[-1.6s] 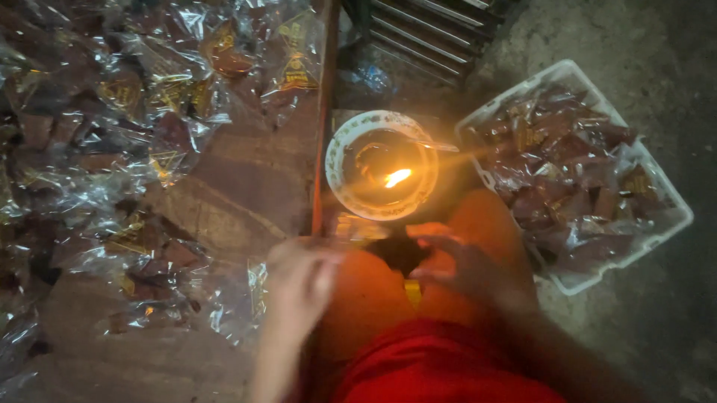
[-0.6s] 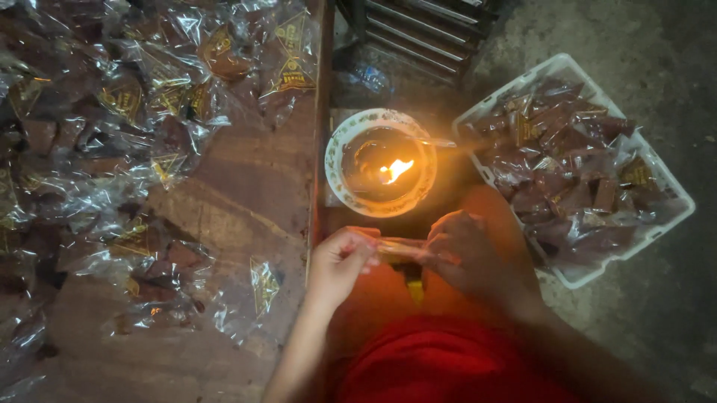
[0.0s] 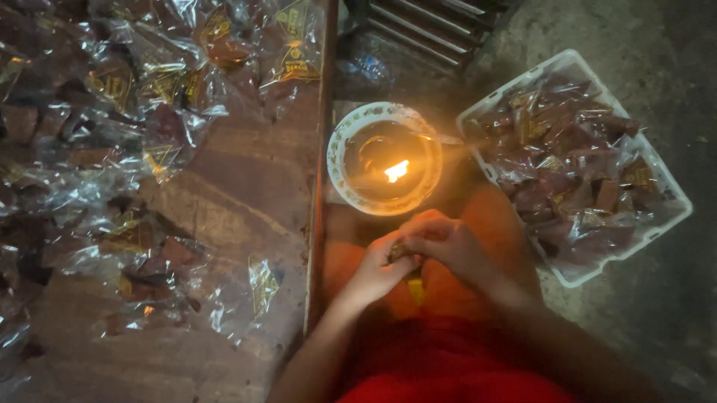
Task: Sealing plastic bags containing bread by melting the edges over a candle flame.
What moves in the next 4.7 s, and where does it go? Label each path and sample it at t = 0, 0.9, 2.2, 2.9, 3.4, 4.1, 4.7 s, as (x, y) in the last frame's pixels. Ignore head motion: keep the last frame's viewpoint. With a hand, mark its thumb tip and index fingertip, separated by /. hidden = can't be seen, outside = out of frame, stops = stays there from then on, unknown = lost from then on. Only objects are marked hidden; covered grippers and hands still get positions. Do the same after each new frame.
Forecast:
clear bag of brown bread: (403, 251) (423, 263) hidden hidden hidden hidden hidden
clear bag of brown bread: (177, 255) (177, 255) (381, 275) (455, 276) (421, 261) (411, 244) (421, 254)
left hand: (411, 261)/(416, 255) (418, 281)/(427, 236) (359, 268)/(356, 247) (425, 274)/(424, 278) (399, 260)/(399, 264) (409, 235)/(402, 234) (409, 270)/(410, 226)
right hand: (397, 246)/(405, 240) (429, 255)/(427, 243) (420, 313)/(418, 250) (492, 213)/(518, 218) (450, 257)/(467, 271) (401, 206)/(403, 205) (420, 248)/(424, 241)

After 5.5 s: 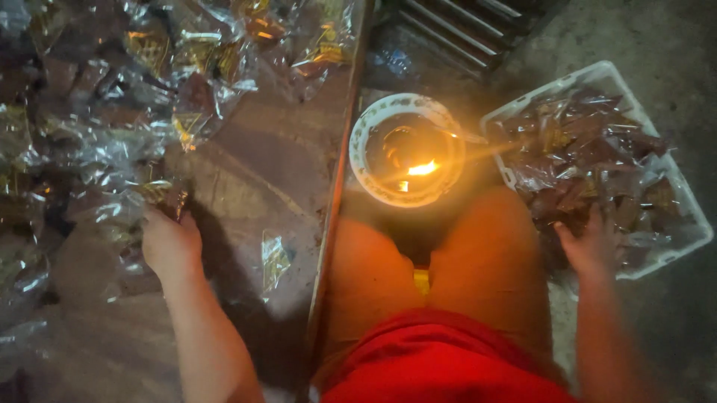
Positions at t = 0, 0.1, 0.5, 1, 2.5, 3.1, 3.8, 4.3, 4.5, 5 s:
clear bag of brown bread: (162, 201) (191, 202) (403, 250) (443, 253) (418, 224) (445, 256) (577, 201) (573, 213) (580, 210) (581, 214)
left hand: (190, 214)/(146, 210) (199, 223)/(196, 215) (361, 255)/(383, 231) (413, 252)/(410, 251) (432, 229)/(417, 222) (433, 277)/(443, 228) (437, 271)/(432, 231) (437, 271)/(431, 235) (434, 270)/(432, 242) (436, 274)/(434, 252)
right hand: (558, 222)/(596, 204) (558, 220)/(589, 206) (443, 268)/(433, 220) (484, 203)/(488, 196) (411, 196)/(417, 197) (445, 240)/(453, 237) (563, 202)/(606, 183) (563, 225)/(580, 207) (562, 223)/(579, 213) (550, 277)/(564, 267)

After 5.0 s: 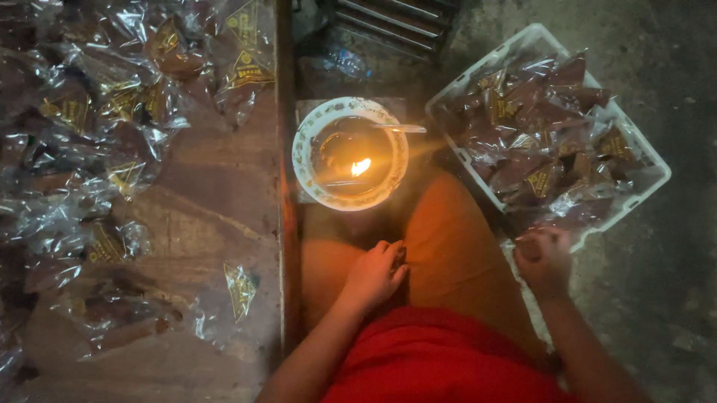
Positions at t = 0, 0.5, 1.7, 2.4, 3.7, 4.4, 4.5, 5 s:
clear bag of brown bread: (129, 332) (129, 332) (139, 327) (195, 307) (355, 270) (363, 250) (379, 234) (374, 223)
left hand: (407, 268)/(402, 247) (403, 272)/(400, 247) (167, 291)/(133, 287) (191, 280)/(181, 262) (334, 241)/(328, 255) (334, 220)/(342, 228) (316, 211)/(326, 218) (398, 246)/(388, 227)
right hand: (522, 246)/(532, 234) (497, 227)/(516, 212) (464, 208)/(476, 188) (409, 248)/(402, 232) (386, 260)/(392, 269) (382, 268)/(382, 230) (381, 243)/(387, 218) (381, 222)/(376, 199)

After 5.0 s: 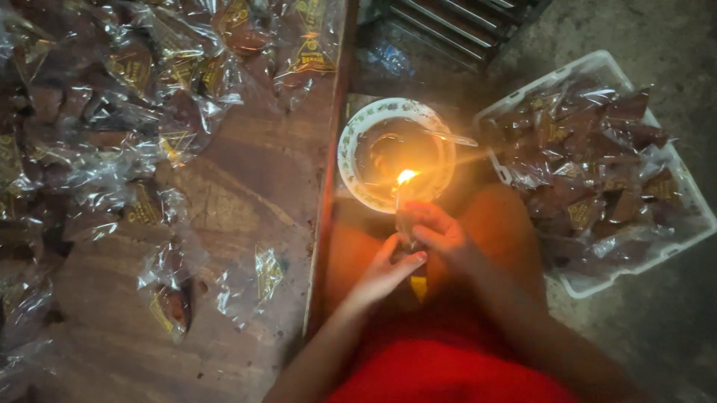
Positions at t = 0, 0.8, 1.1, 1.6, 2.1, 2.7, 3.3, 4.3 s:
clear bag of brown bread: (408, 229) (515, 214) hidden hidden hidden hidden hidden hidden
clear bag of brown bread: (173, 293) (173, 293) (168, 271) (258, 240) (424, 265) (398, 262) (407, 257) (462, 229)
left hand: (429, 256)/(420, 235) (341, 252)/(342, 225) (191, 273)/(167, 266) (232, 239)/(234, 242) (410, 270)/(404, 251) (377, 216)/(388, 213) (421, 256)/(413, 247) (418, 262)/(410, 218)
right hand: (415, 230)/(414, 206) (497, 233)/(505, 205) (557, 263)/(558, 232) (490, 293)/(518, 247) (438, 232)/(461, 198) (416, 272)/(425, 274) (414, 259)/(413, 228) (458, 218)/(470, 216)

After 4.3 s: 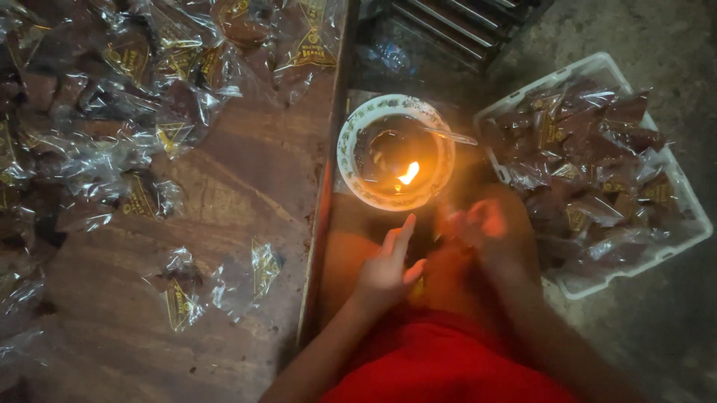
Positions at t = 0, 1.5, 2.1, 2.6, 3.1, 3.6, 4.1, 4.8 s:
clear bag of brown bread: (179, 296) (202, 276) (237, 215) (398, 275) (428, 282) (419, 309) (421, 288) (463, 285)
left hand: (416, 261)/(409, 217) (210, 286)/(191, 288) (232, 213)/(229, 213) (357, 276)/(360, 221) (409, 272)/(416, 253) (419, 274)/(424, 279) (409, 291)/(408, 254) (434, 306)/(411, 307)
right hand: (458, 218)/(469, 217) (491, 206)/(501, 191) (483, 220)/(495, 203) (391, 310)/(392, 257) (447, 266)/(457, 243) (413, 325)/(410, 301) (437, 284)/(434, 283) (496, 222)/(511, 234)

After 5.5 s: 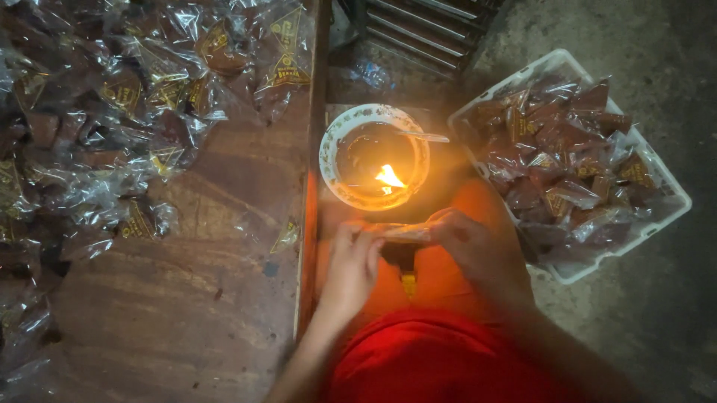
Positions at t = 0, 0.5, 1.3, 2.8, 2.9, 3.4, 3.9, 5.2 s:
clear bag of brown bread: (403, 237) (390, 237) (381, 223) (574, 201) hidden hidden hidden hidden
clear bag of brown bread: hidden hidden hidden hidden hidden hidden (161, 212) (392, 289)
clear bag of brown bread: (167, 160) (167, 160) (167, 160) (167, 160) (167, 160) (167, 160) (199, 164) (219, 165)
left hand: (387, 250)/(382, 235) (403, 257)/(402, 245) (384, 242)/(360, 202) (308, 244)/(319, 241) (269, 231)/(264, 235) (70, 138)/(34, 149) (178, 205)/(147, 198) (393, 271)/(392, 288)
right hand: (429, 236)/(428, 243) (387, 237)/(394, 237) (401, 228)/(400, 228) (577, 197)/(579, 187) (565, 211)/(561, 208) (514, 233)/(522, 247) (508, 231)/(523, 240) (392, 302)/(393, 271)

